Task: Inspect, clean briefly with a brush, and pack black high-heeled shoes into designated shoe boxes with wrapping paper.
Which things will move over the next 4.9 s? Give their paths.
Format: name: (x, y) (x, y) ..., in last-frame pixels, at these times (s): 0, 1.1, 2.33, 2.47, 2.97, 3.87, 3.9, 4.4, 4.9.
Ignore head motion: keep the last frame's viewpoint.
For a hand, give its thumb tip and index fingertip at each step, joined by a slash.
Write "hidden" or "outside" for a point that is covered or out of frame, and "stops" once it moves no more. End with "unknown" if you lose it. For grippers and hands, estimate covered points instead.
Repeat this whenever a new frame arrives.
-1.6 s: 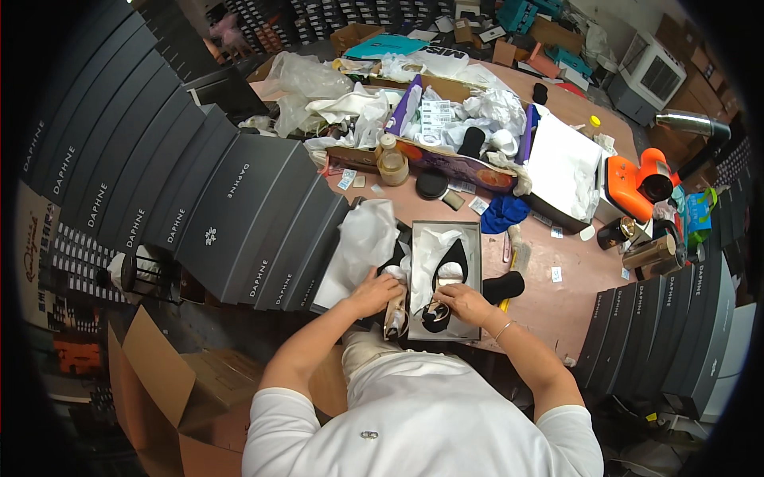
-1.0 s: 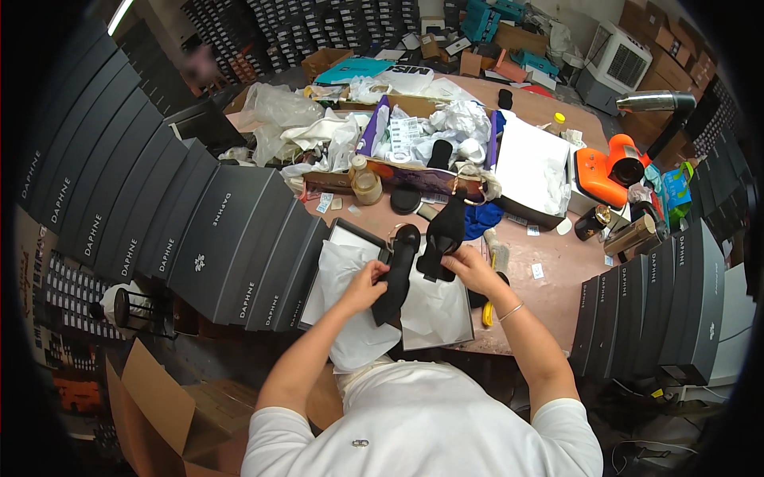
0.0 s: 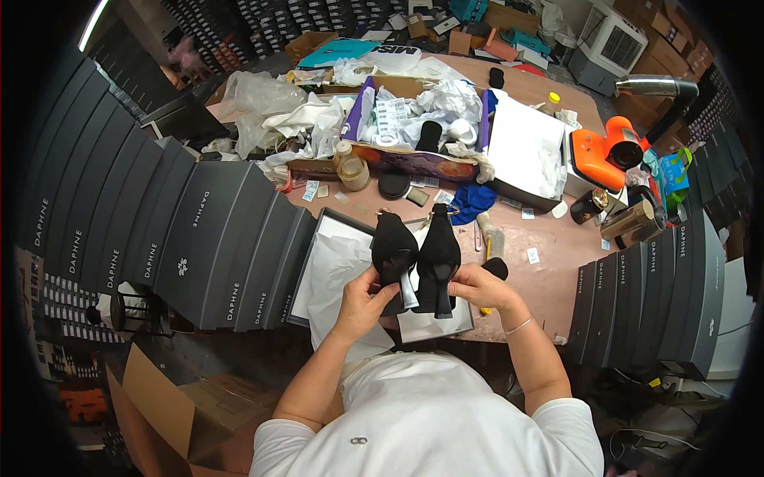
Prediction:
black high-heeled shoe: (394, 256) (397, 265) (395, 309) (406, 303) (434, 316) (468, 302) (458, 300) (439, 328) (422, 337)
black high-heeled shoe: (438, 260) (447, 270) (535, 288) stops
white translucent shoe bag: (427, 322) (427, 322) (427, 322) (427, 322) (427, 322) (439, 226) (424, 232) (416, 245) (413, 245)
left hand: (399, 285)/(396, 272) (401, 292)/(395, 282) (431, 345)/(432, 341) (438, 342)/(440, 338) (448, 358)/(456, 353) (418, 261)/(414, 261) (405, 265)/(400, 265) (397, 258)/(395, 252) (394, 286)/(409, 272)
right hand: (441, 291)/(436, 288) (446, 295)/(440, 294) (452, 347)/(459, 328) (472, 323)/(487, 316) (462, 379)/(455, 339) (517, 342)/(467, 304) (501, 342)/(462, 302) (488, 367)/(448, 331) (445, 358)/(426, 326)

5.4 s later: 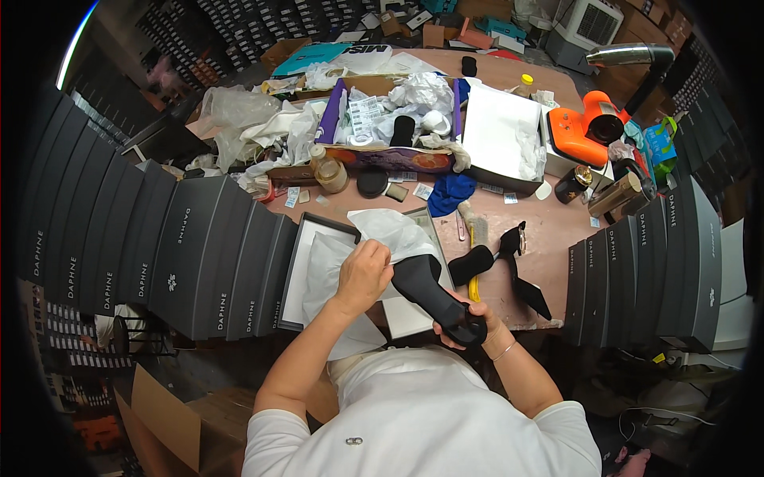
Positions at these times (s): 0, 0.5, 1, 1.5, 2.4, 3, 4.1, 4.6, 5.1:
black high-heeled shoe: (521, 272) (521, 272) (521, 272) (521, 272) (410, 292) (436, 322) (400, 296) (432, 292) (425, 305)
white translucent shoe bag: (392, 236) (440, 253) (485, 247) (572, 320) (518, 259) stops
white translucent shoe bag: (328, 286) (328, 286) (328, 286) (328, 286) (328, 286) (328, 286) (333, 290) (364, 238) (360, 250)
left hand: (387, 263)/(388, 254) (435, 306)/(440, 299) (457, 337)/(464, 333) (501, 286)/(494, 279) (417, 281)/(428, 268) (365, 225)/(352, 216) (323, 246)/(325, 237) (361, 273)/(358, 256) (385, 272)/(381, 259)
right hand: (475, 306)/(430, 288) (447, 290)/(432, 276) (455, 282)/(451, 264) (523, 340)/(558, 324) (494, 332)/(497, 305) (479, 362)/(464, 329) (459, 352)/(414, 305) (465, 303)/(426, 295) (464, 327)/(418, 311)

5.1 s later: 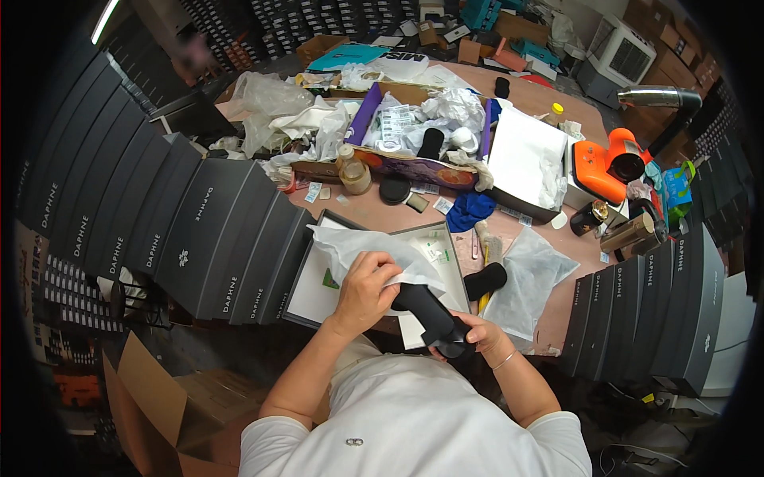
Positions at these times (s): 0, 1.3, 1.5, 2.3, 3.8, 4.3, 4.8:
black high-heeled shoe: (432, 316) (373, 279) (367, 265) (356, 266) (358, 289) (348, 285) (415, 303)
white translucent shoe bag: (376, 255) (366, 328) (368, 315) (368, 323) (384, 320) (380, 335) (373, 358)
stained off-white rag: (473, 168) (474, 167) (445, 160) (359, 265) (372, 160) (369, 194) (410, 331)
left hand: (398, 279)/(396, 266) (360, 272)/(375, 270) (355, 259)/(370, 255) (339, 261)/(355, 256) (356, 311)/(359, 285) (360, 321)/(355, 292) (421, 361)/(422, 328)
right hand: (467, 343)/(423, 322) (465, 155)/(471, 155) (442, 156)/(442, 155) (360, 268)/(352, 259) (372, 156)/(380, 142) (385, 201)/(385, 197) (423, 346)/(414, 328)

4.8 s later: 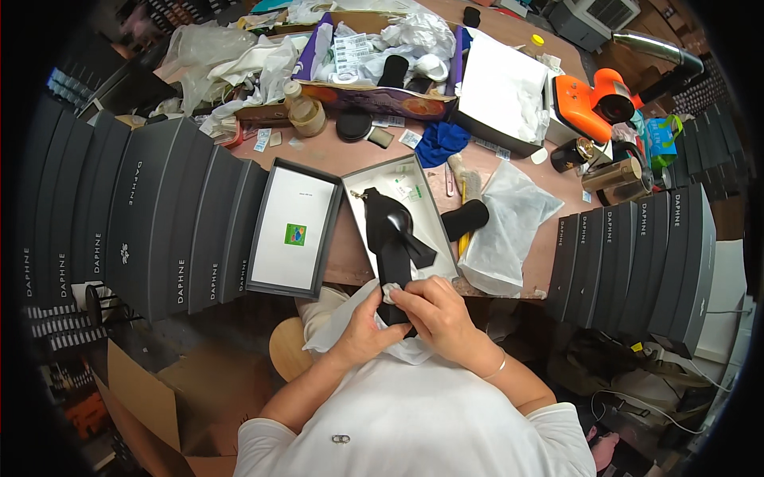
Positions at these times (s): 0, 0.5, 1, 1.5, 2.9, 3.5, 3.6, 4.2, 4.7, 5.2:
black high-heeled shoe: (393, 256) (416, 255) (409, 254) (406, 248) (411, 261) (408, 262) (415, 255) (408, 254) (407, 253) (400, 256)
stained off-white rag: (392, 292) (409, 296) (410, 308) (404, 295) (416, 297) (421, 293) (398, 288) (401, 279) (403, 285) (401, 296)
left hand: (408, 325)/(404, 286) (424, 330)/(425, 294) (419, 326)/(420, 290) (419, 319)/(418, 286) (417, 330)/(419, 292) (414, 331)/(417, 293) (414, 332)/(417, 294) (413, 326)/(415, 293) (415, 323)/(415, 289) (410, 322)/(410, 290)
right hand: (409, 309)/(397, 291) (427, 315)/(423, 300) (424, 310)/(420, 297) (422, 304)/(418, 290) (438, 312)/(423, 300) (436, 309)/(422, 300) (430, 310)/(416, 300) (418, 303)/(410, 295) (415, 301)/(410, 292) (413, 294)/(409, 287)

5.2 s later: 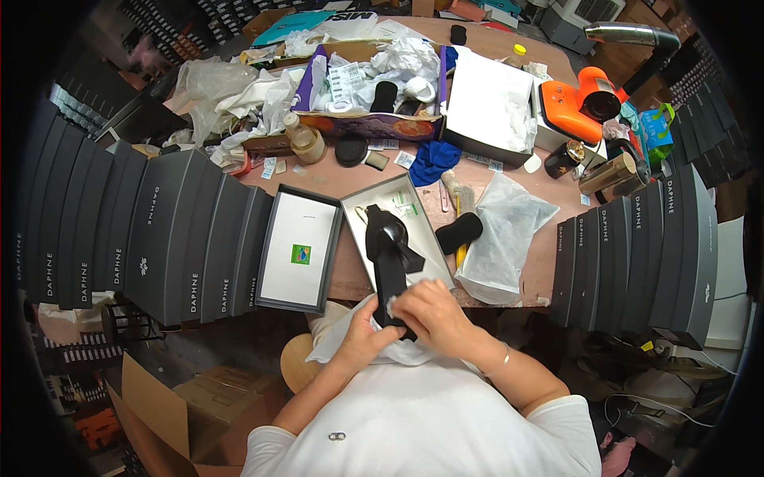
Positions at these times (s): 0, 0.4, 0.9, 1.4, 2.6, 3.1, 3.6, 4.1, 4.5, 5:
black high-heeled shoe: (389, 267) (371, 266) (326, 237) (356, 225) (400, 314) (409, 298) (413, 289) hidden hidden hidden
white translucent shoe bag: (346, 334) (389, 334) (354, 303) (348, 302) (321, 223) (350, 218) (343, 215) (379, 211) (384, 244) (366, 251)
stained off-white rag: (394, 305) (432, 247) (423, 120) (416, 120) stops
left hand: (401, 328)/(401, 299) (380, 322)/(378, 286) (343, 286)/(339, 254) (341, 293)/(346, 249) (369, 301)/(383, 292) (362, 255)/(366, 238) (359, 250)/(360, 234) (389, 286)/(406, 271) (401, 313)/(419, 298) (336, 296)/(338, 278)
right hand: (401, 301)/(396, 294) (457, 210)/(458, 203) (425, 92)/(430, 87) (385, 150)/(373, 145) (414, 336)/(401, 280) (442, 305)/(397, 288) (457, 281)/(406, 298) (407, 247)/(385, 246) (393, 253)/(380, 236) (374, 278)/(356, 253)

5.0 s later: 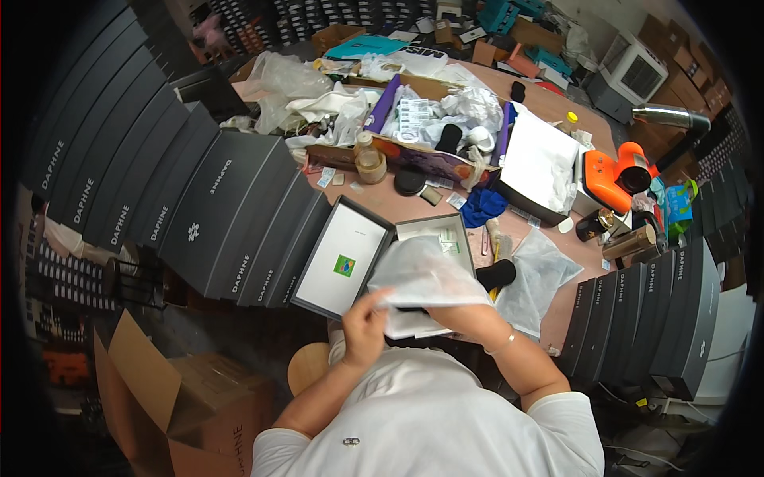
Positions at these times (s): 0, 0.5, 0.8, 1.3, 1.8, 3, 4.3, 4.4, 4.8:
white translucent shoe bag: (537, 279) (537, 279) (537, 279) (537, 279) (537, 279) (536, 285) (513, 270) (498, 282) (452, 265)
white translucent shoe bag: (424, 274) (423, 274) (427, 282) (454, 268) (540, 290) (441, 288) (429, 272) stops
open grey shoe box: (432, 274) (432, 274) (432, 274) (432, 274) (439, 277) (447, 273) stops
left hand: (388, 309)/(394, 292) (390, 292)/(389, 276) (355, 304)/(387, 301) (441, 337)/(433, 301) (437, 278)/(446, 275) (461, 290)/(466, 281) (485, 295)/(498, 292) (475, 313)/(483, 302) (417, 247)/(405, 231)
right hand: (423, 300)/(413, 274) (453, 269)/(451, 257) (388, 327)/(388, 320) (472, 302)/(449, 292) (539, 320)/(527, 308) (536, 329)/(550, 309) (480, 338)/(476, 331) (466, 370)/(460, 371) (479, 298)/(479, 274)

